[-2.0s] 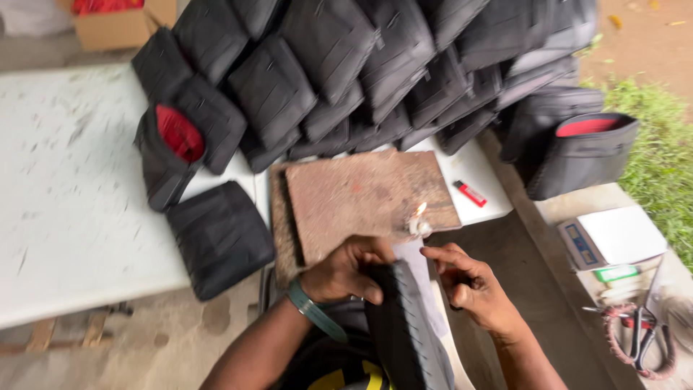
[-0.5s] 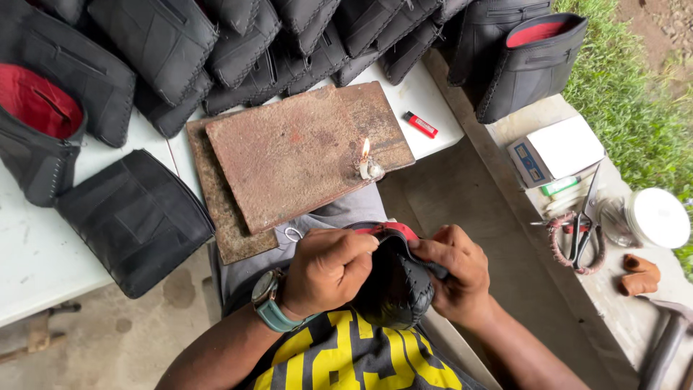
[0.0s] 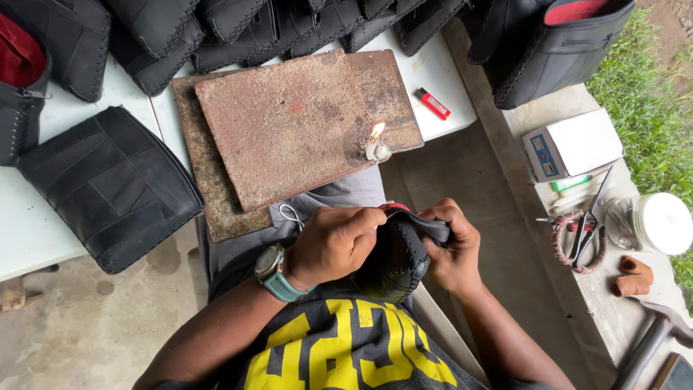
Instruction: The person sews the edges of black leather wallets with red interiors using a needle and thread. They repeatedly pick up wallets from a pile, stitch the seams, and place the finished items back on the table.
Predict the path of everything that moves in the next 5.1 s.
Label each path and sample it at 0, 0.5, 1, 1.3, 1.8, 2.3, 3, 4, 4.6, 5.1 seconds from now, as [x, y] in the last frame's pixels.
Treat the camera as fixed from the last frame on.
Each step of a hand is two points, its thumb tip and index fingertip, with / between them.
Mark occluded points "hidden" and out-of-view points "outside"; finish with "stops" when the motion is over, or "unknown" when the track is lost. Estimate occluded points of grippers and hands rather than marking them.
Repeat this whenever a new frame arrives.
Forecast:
black leather wallet with red lining: [394, 255] [387, 253] [384, 257] [382, 255] [407, 242] [416, 238] [407, 242] [400, 204] [398, 189] [399, 188]
left hand: [375, 223]/[382, 216] [378, 229]/[372, 224] [365, 243]/[372, 225] [376, 233]/[371, 227] [390, 223]/[389, 198] [387, 206]/[393, 195] [383, 204]/[391, 194] [364, 170]/[370, 168] [359, 160]/[364, 156] [362, 159]/[366, 157]
right hand: [419, 232]/[422, 217] [417, 239]/[404, 230] [405, 238]/[395, 234] [409, 238]/[394, 232] [427, 205]/[432, 196] [428, 206]/[431, 197] [416, 222]/[421, 194] [406, 163]/[416, 160] [396, 140]/[403, 137] [395, 138]/[401, 137]

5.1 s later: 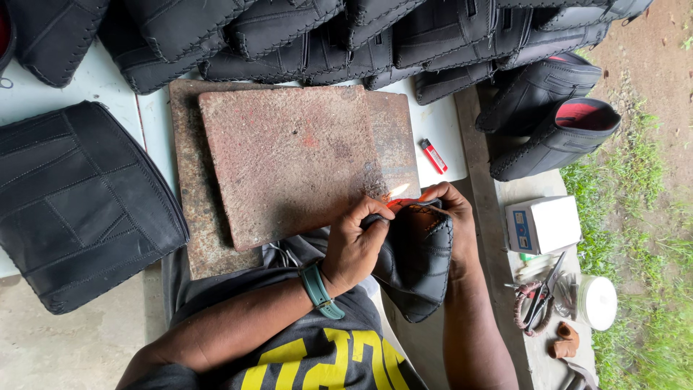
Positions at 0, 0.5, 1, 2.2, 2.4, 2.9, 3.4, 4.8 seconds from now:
black leather wallet with red lining: [415, 258] [420, 257] [424, 254] [423, 253] [424, 252] [422, 255] [405, 279] [407, 312]
small dark metal rod tool: hidden hidden hidden hidden hidden hidden [518, 303] outside
left hand: [384, 220]/[390, 220] [388, 223]/[392, 221] [392, 223]/[395, 219] [390, 219]/[392, 215] [392, 220]/[394, 215] [392, 221]/[393, 215] [393, 314]/[403, 311] [363, 357]/outside
right hand: [417, 202]/[424, 202] [422, 198]/[433, 192] [424, 196]/[434, 189] [422, 195]/[430, 186] [423, 196]/[431, 186] [422, 197]/[430, 186] [667, 322]/[596, 302] outside

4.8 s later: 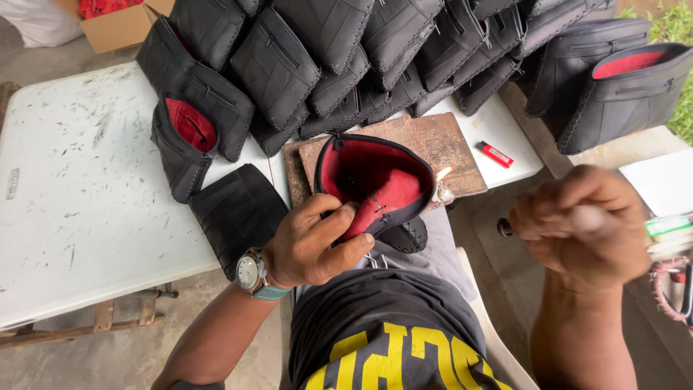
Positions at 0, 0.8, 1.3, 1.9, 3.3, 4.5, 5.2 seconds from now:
black leather wallet with red lining: [377, 193] [334, 279] [340, 265] [339, 265] [353, 273] [444, 255] [448, 225]
left hand: [367, 238]/[370, 236] [319, 281]/[326, 274] [321, 273]/[329, 269] [322, 263]/[324, 250] [331, 266]/[336, 250] [426, 217]/[428, 214] [419, 190]/[418, 186]
right hand: [584, 218]/[561, 217] [374, 296]/[381, 285] [380, 286]/[380, 278] [374, 282]/[382, 278] [383, 290]/[395, 288] [477, 237]/[445, 217] [455, 183]/[465, 180]

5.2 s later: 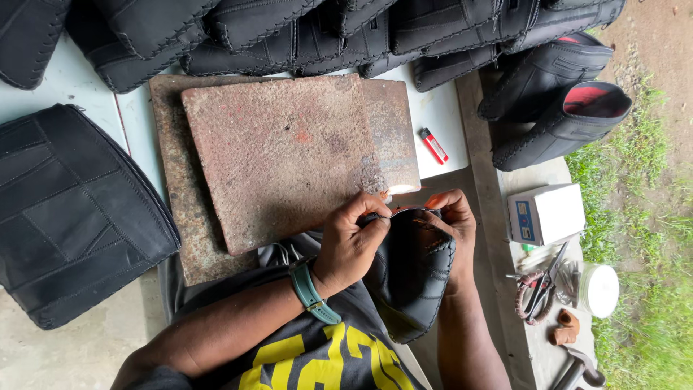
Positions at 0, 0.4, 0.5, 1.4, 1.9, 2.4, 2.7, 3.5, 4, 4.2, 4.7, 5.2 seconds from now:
black leather wallet with red lining: [410, 271] [413, 266] [413, 266] [414, 261] [408, 286] [381, 308] [366, 371] outside outside outside outside outside
black leather wallet with red lining: [78, 214] [78, 214] [78, 214] [78, 214] [78, 214] [78, 214] [78, 214] [78, 214] [78, 214] [78, 214] [58, 217] [94, 362]
small dark metal rod tool: hidden hidden hidden hidden [491, 248] [463, 339] outside hidden hidden hidden hidden hidden
left hand: [385, 220]/[386, 216] [386, 215]/[386, 216] [386, 215]/[387, 216] [384, 215]/[384, 214] [381, 261]/[382, 260] [387, 360]/[402, 355] outside outside outside [78, 322]/outside [61, 334]/outside outside
right hand: [423, 211]/[435, 210] [420, 204]/[430, 201] [421, 204]/[430, 201] [418, 199]/[427, 195] [537, 236]/[527, 225] [555, 331]/[497, 321] [512, 356]/[470, 358] outside [215, 366]/[251, 324] outside outside outside

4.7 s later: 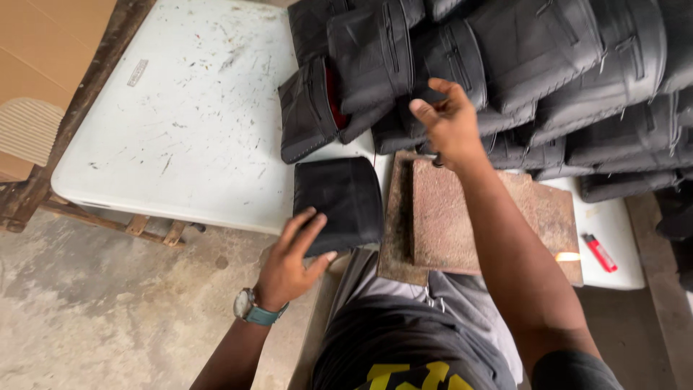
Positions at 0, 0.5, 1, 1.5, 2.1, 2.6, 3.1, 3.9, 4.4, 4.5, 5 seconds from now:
black leather wallet with red lining: [338, 204] [379, 247] [517, 364] [528, 381] [509, 379] [553, 379] [531, 354] [501, 347] [475, 340] [467, 343] [479, 326]
left hand: [331, 256]/[320, 217] [338, 293]/[350, 256] [536, 328]/[534, 330] [547, 353]/[532, 345] [526, 343]/[531, 320] [574, 367]/[597, 363] [536, 375]/[562, 379] [552, 334]/[544, 303] [507, 275]/[505, 273] [504, 273]/[493, 274] [515, 266]/[493, 270]
right hand: [416, 104]/[430, 87] [442, 305]/[463, 237] [560, 358]/[545, 343] [593, 389]/[576, 377] [555, 365]/[572, 351] [598, 378]/[608, 374] [578, 372]/[590, 387] outside outside outside [515, 374]/[550, 365]

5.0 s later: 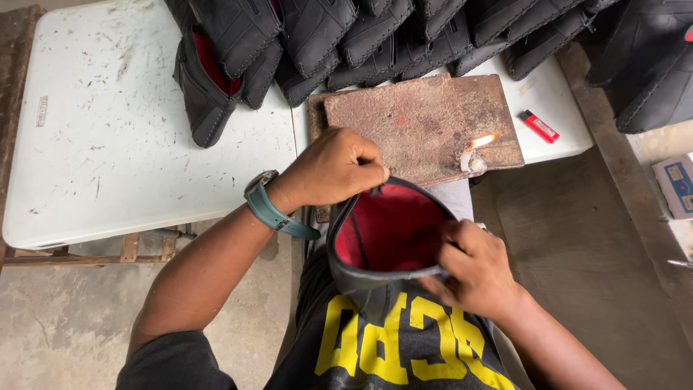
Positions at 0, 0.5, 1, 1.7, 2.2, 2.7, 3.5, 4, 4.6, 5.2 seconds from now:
black leather wallet with red lining: [390, 241] [368, 227] [370, 277] [404, 279] [423, 284] [440, 285] [484, 258] [477, 249] [478, 249] [487, 224]
left hand: [378, 172]/[363, 183] [346, 176]/[319, 187] [332, 238]/[396, 194] [387, 243]/[394, 236] [413, 253]/[409, 235] [436, 241]/[438, 227] [479, 243]/[492, 232] [465, 248]/[477, 236] [461, 223]/[466, 214] [467, 209]/[469, 189]
right hand: [416, 273]/[440, 254] [336, 298]/[354, 216] [441, 288]/[433, 258] [454, 254]/[443, 243] [445, 277]/[445, 265] [481, 273]/[484, 257] [518, 227]/[536, 226] [501, 245]/[508, 217] [504, 236]/[496, 215] [492, 190]/[507, 182]

